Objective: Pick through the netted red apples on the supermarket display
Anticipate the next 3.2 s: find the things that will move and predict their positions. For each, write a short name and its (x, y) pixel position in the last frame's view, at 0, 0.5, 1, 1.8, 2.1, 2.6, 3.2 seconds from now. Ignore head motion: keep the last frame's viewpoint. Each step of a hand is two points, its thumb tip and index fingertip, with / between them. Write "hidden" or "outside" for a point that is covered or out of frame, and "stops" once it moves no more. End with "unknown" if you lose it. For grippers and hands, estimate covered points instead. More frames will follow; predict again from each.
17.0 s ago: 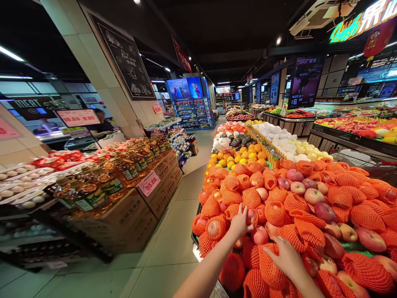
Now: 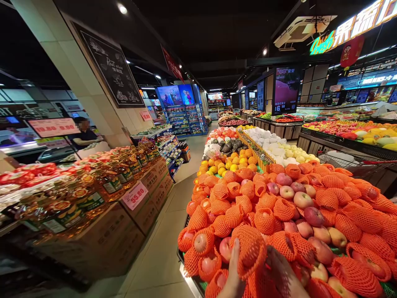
apple wrapped in orange net: (249, 250) (253, 249) (261, 252) (264, 220) stops
left hand: (237, 240)/(252, 237) (238, 237)/(256, 234) (251, 246)/(251, 236) (213, 241)/(209, 248) (230, 249)/(232, 244) (231, 250)/(234, 245) (230, 249)/(230, 245)

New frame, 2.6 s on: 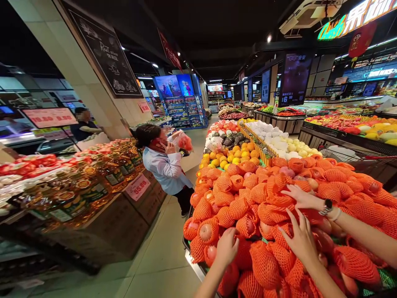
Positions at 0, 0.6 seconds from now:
right hand: (284, 223)/(288, 208) (289, 190)/(305, 178)

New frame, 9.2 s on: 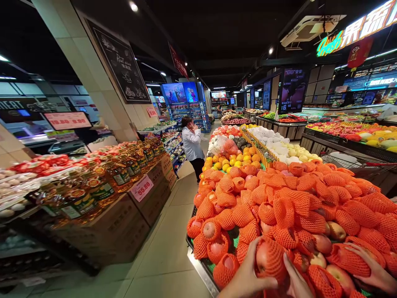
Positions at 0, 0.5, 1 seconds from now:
red apple in orange net: (270, 260) (251, 257) (231, 237)
left hand: (275, 280)/(260, 238) (253, 262)/(236, 238) (228, 255)/(239, 228)

